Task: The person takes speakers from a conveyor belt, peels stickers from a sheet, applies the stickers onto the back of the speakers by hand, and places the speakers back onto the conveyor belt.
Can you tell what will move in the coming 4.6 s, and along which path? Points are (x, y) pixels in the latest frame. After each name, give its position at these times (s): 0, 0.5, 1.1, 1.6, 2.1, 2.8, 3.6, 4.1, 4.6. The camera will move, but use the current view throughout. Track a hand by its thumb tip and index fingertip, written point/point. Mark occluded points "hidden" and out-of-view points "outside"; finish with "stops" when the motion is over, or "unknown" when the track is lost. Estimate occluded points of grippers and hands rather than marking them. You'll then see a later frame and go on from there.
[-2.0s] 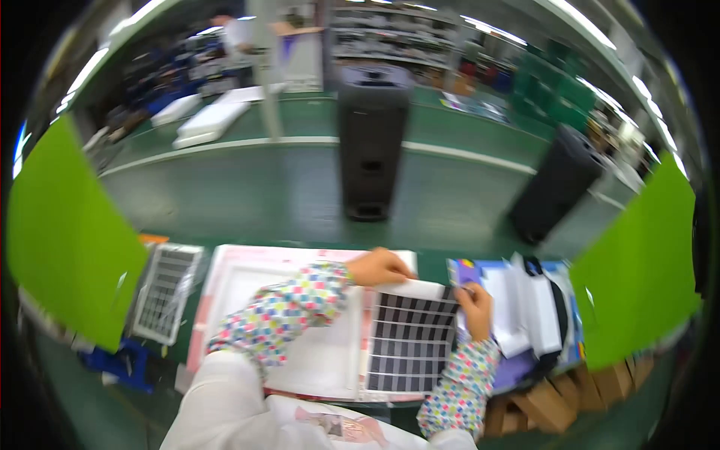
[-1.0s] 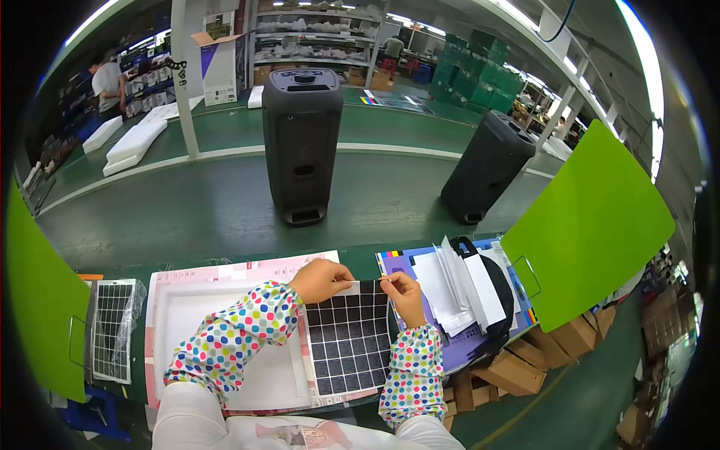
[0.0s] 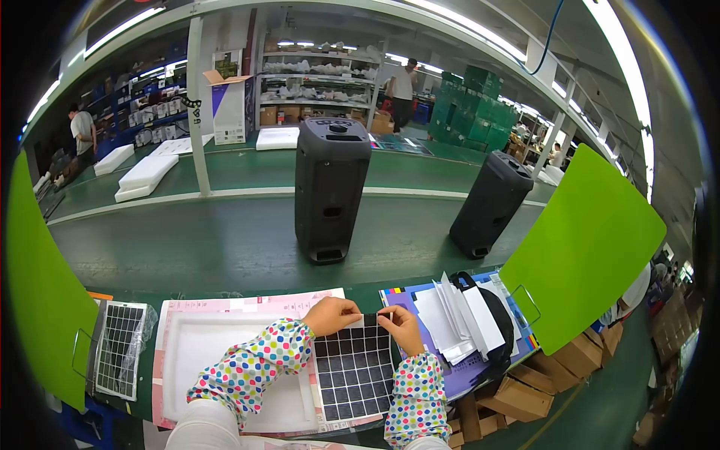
left hand: (359, 316)/(356, 316) (351, 318)/(348, 316) (345, 315)/(348, 314) stops
right hand: (379, 318)/(379, 315) (373, 317)/(373, 315) (363, 318)/(365, 308) (361, 318)/(361, 309) stops

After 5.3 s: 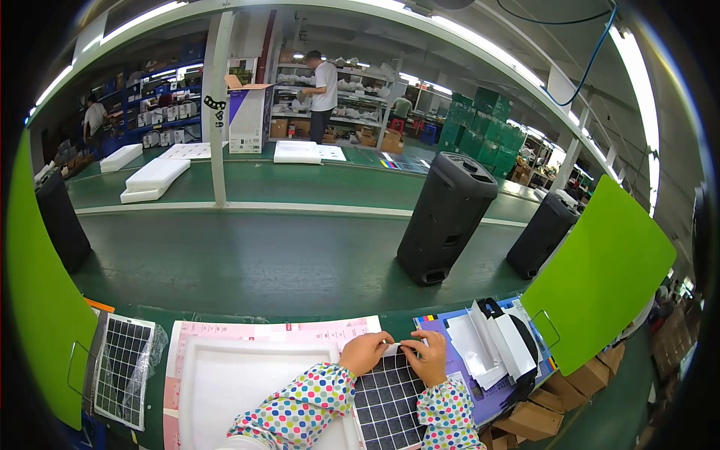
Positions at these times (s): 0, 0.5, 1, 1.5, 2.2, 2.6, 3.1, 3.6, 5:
small black sticker: hidden hidden hidden hidden (403, 350) (417, 345) (410, 341) (406, 331) (281, 339)
left hand: (387, 345)/(390, 342) (385, 345)/(388, 342) (388, 346)/(392, 342) (388, 344)/(390, 343) (388, 349)/(388, 343) (384, 345)/(384, 341) (371, 353)/(381, 348) (334, 364)/(349, 360) (286, 379)/(281, 369)
right hand: (405, 347)/(406, 343) (404, 348)/(405, 343) (407, 349)/(409, 344) (407, 350)/(410, 347) (406, 350)/(408, 346) (417, 348)/(419, 345) (419, 338)/(412, 334) (413, 329)/(405, 325) (290, 336)/(287, 333)

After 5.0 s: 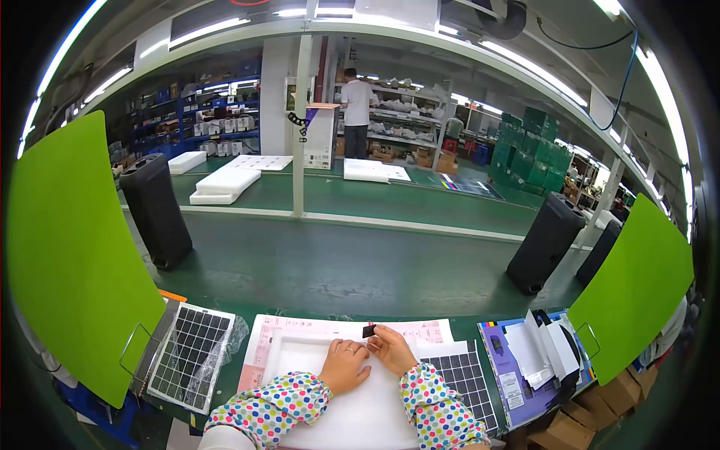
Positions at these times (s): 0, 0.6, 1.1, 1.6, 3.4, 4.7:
left hand: (368, 367)/(365, 357) (369, 368)/(366, 357) (370, 364)/(365, 360) (393, 354)/(414, 347) (546, 443)/outside unknown

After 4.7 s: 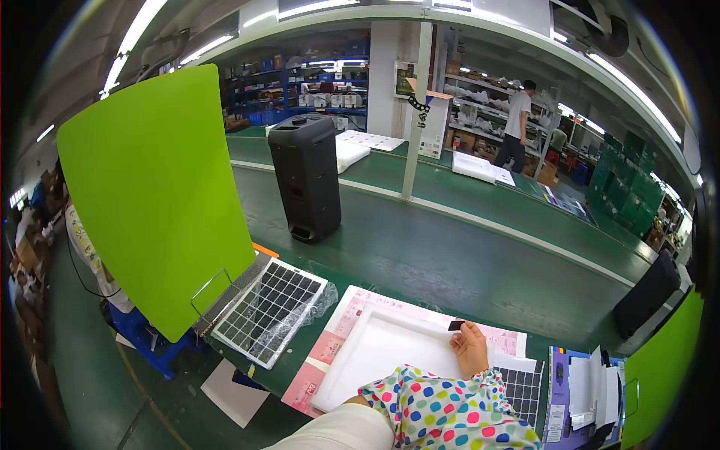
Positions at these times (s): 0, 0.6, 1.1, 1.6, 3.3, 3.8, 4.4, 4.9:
small black sticker: hidden (455, 326) (456, 326) (455, 326) hidden hidden (451, 326) (484, 314)

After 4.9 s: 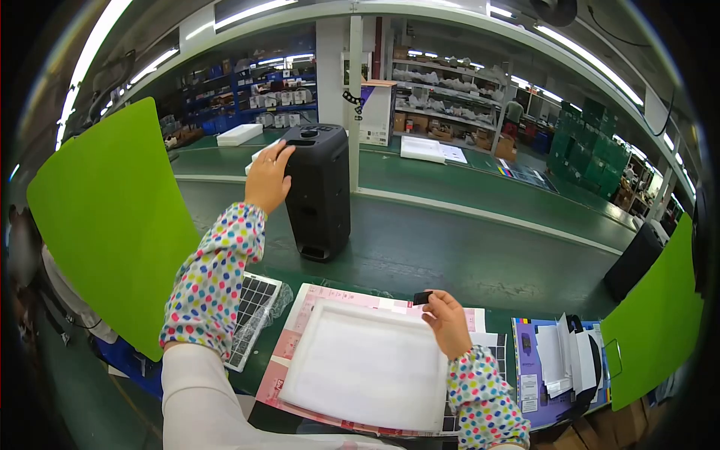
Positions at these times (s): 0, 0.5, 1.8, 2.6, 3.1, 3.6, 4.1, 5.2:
black speaker: (318, 192) (331, 190) (396, 324) (403, 323) (400, 317) (403, 314) hidden hidden
small black sticker: (423, 298) (477, 358) (453, 377) (411, 286) stops
left hand: (287, 178)/(293, 148) (306, 154)/(313, 143) (417, 229)/(420, 220) (403, 333)/(397, 307) (414, 342)/(401, 308) (414, 343)/(402, 308) unknown
right hand: (433, 298)/(430, 295) (485, 356)/(483, 350) (458, 377)/(452, 378) (418, 273)/(414, 274) (405, 277)/(406, 282) stops

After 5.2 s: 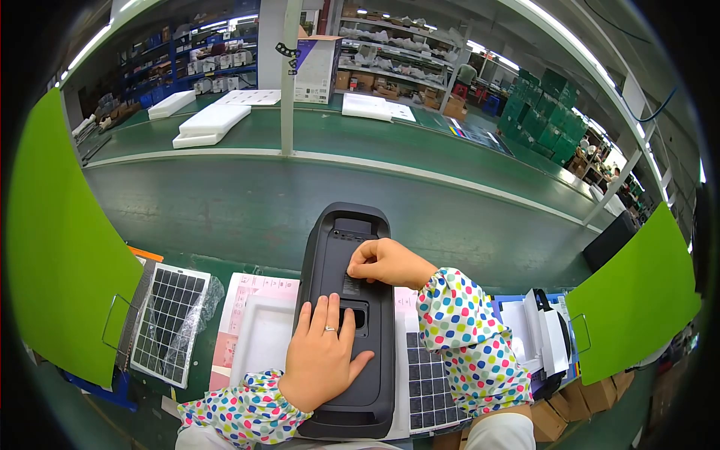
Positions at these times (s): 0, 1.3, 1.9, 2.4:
right hand: (350, 271)/(353, 273) (353, 278)/(360, 240) (355, 287)/(357, 240) (382, 232)/(391, 203)

